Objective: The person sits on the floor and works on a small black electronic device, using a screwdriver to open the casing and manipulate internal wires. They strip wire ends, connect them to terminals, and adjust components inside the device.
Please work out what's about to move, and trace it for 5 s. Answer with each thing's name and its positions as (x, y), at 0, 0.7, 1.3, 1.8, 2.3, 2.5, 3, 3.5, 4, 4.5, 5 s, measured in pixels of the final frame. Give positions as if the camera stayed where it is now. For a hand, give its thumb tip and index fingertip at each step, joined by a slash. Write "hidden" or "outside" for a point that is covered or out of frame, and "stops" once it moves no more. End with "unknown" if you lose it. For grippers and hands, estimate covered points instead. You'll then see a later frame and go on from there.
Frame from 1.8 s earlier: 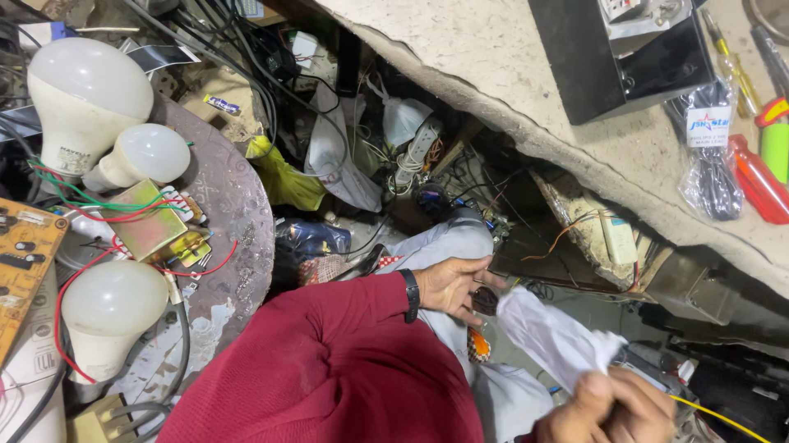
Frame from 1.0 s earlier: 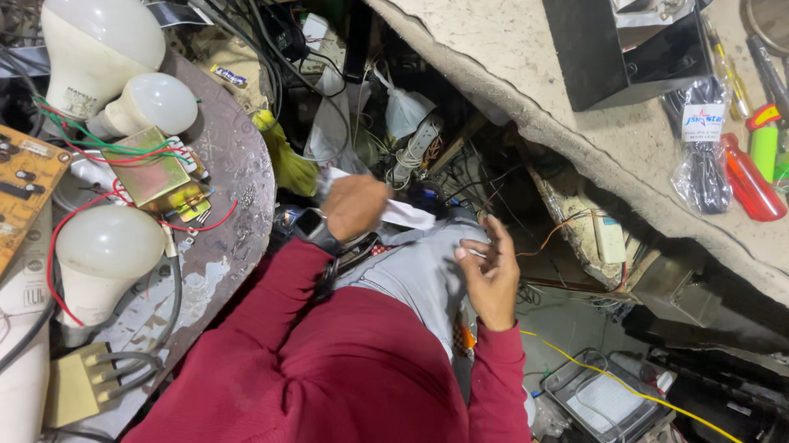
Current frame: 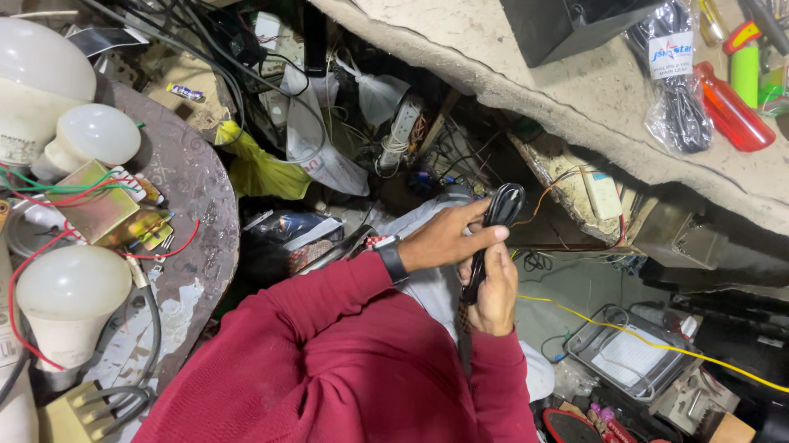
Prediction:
black power cord: (491, 234) (468, 261) (495, 278) (492, 265) (499, 267) (494, 284) (475, 283) (487, 283) (487, 273) (541, 260) (547, 258)
left hand: (503, 232)/(503, 215) (478, 254)/(459, 262) (473, 276)/(501, 247) (476, 285)/(502, 243) (498, 251)/(502, 250) (484, 240)/(513, 230) (498, 264)/(510, 262) (513, 262)/(534, 254) (508, 263)/(506, 270) (511, 268)/(537, 250) (519, 269)/(555, 252)
right hand: (495, 242)/(472, 243) (469, 272)/(469, 271) (504, 281)/(506, 278) (508, 272)/(514, 273) (513, 285)/(516, 282) (514, 282)/(521, 282) (511, 283)/(519, 286) (504, 295)/(510, 285) (515, 297)/(518, 285) (520, 284)/(518, 284) (529, 266)/(525, 265)

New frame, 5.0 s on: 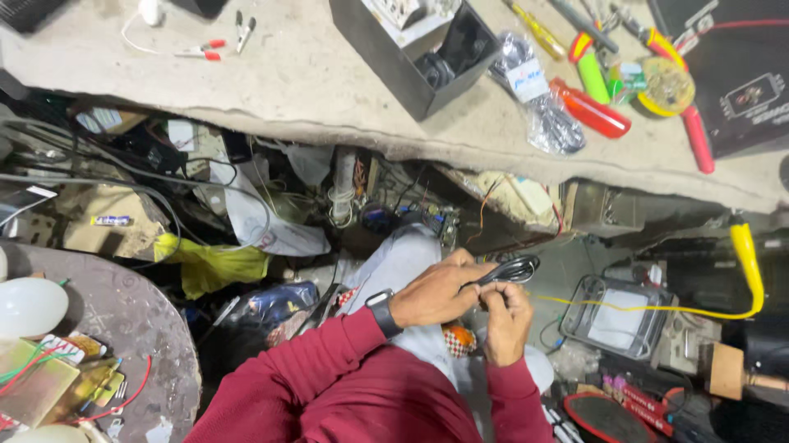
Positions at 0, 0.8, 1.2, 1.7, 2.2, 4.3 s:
black power cord: (499, 273) (468, 220) (474, 267) (496, 281) (488, 296) (465, 51)
left hand: (477, 293)/(503, 268) (452, 224)/(470, 219) (451, 239)/(470, 229) (446, 276)/(446, 280) (422, 320)/(433, 311) (385, 51)/outside
right hand: (488, 283)/(484, 283) (444, 288)/(461, 255) (490, 270)/(479, 266) (590, 295)/(573, 297) (691, 338)/(655, 325) (618, 12)/(616, 60)

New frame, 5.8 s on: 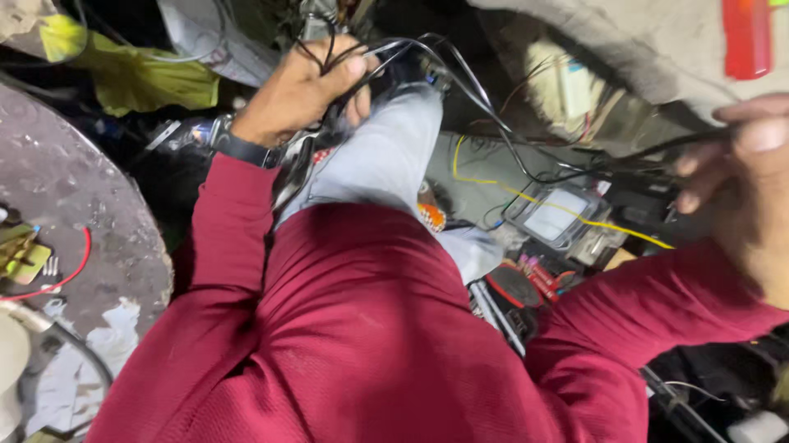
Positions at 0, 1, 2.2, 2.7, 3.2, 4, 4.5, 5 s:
black power cord: (475, 89) (408, 263) (465, 117) (318, 41) outside outside outside outside
yellow soldering iron: (762, 203) (762, 203) (762, 203) (762, 203) (762, 203) (725, 200) (769, 269) (618, 137)
left hand: (359, 67)/(368, 74) (422, 277)/(454, 273) (472, 157)/(497, 90) outside outside outside unknown
right hand: (726, 171)/(715, 165) (371, 151)/(373, 113) (432, 144)/(434, 134) outside outside (783, 245)/(753, 225) (765, 310)/(765, 285) (647, 163)/(654, 134)

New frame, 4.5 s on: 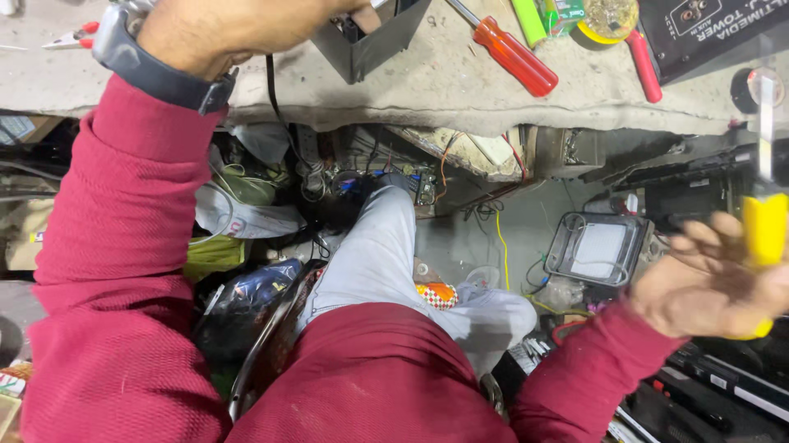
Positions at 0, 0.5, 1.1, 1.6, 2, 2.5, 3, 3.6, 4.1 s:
black power cord: (356, 16) (335, 2) (345, 24) (361, 59) (369, 76) (345, 75) (344, 78) (339, 72) (344, 68)
black box with transformer: (379, 40) (383, 19) (373, 8) outside outside outside outside outside outside
yellow soldering iron: (764, 221) (501, 165) (494, 165) (482, 170) (486, 163) (481, 160) (477, 161) (479, 159) (461, 140)
right hand: (770, 265)/(760, 239) (516, 178)/(518, 155) (513, 183)/(519, 161) (483, 193)/(503, 170) (488, 186)/(508, 163) (480, 183)/(487, 158) (475, 183)/(486, 160) (469, 182)/(485, 155) (456, 162)/(474, 136)

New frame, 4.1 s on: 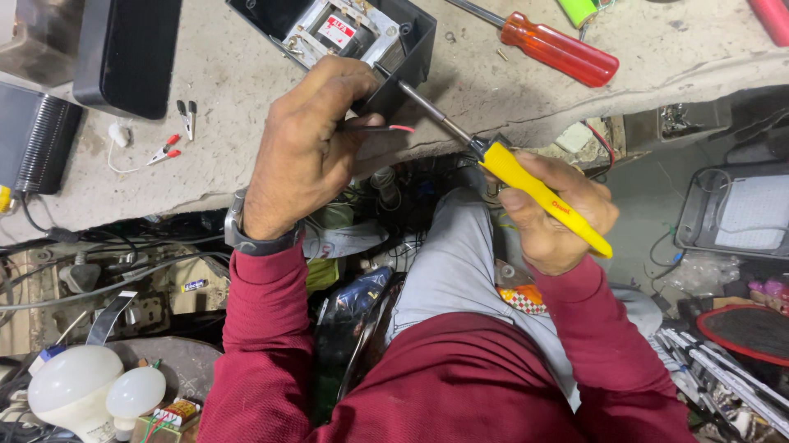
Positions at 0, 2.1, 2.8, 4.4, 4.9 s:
black power cord: (367, 128) (394, 190) (390, 222) (418, 86) (417, 76)
yellow soldering iron: (508, 167) hidden outside outside outside
left hand: (351, 125)/(370, 87) (393, 217)/(402, 195) (405, 232)/(390, 221) unknown
right hand: (510, 188)/(528, 152) outside outside (425, 99)/(430, 81) (422, 84)/(428, 72)

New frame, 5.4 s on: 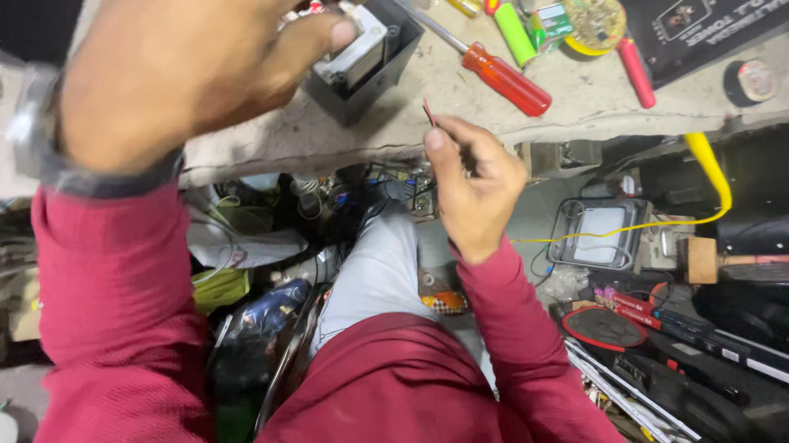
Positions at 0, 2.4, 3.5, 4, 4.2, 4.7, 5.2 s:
black power cord: (432, 118) (363, 79) hidden hidden hidden (273, 84) (145, 22)
black box with transformer: hidden (312, 14) hidden hidden hidden (312, 34) outside

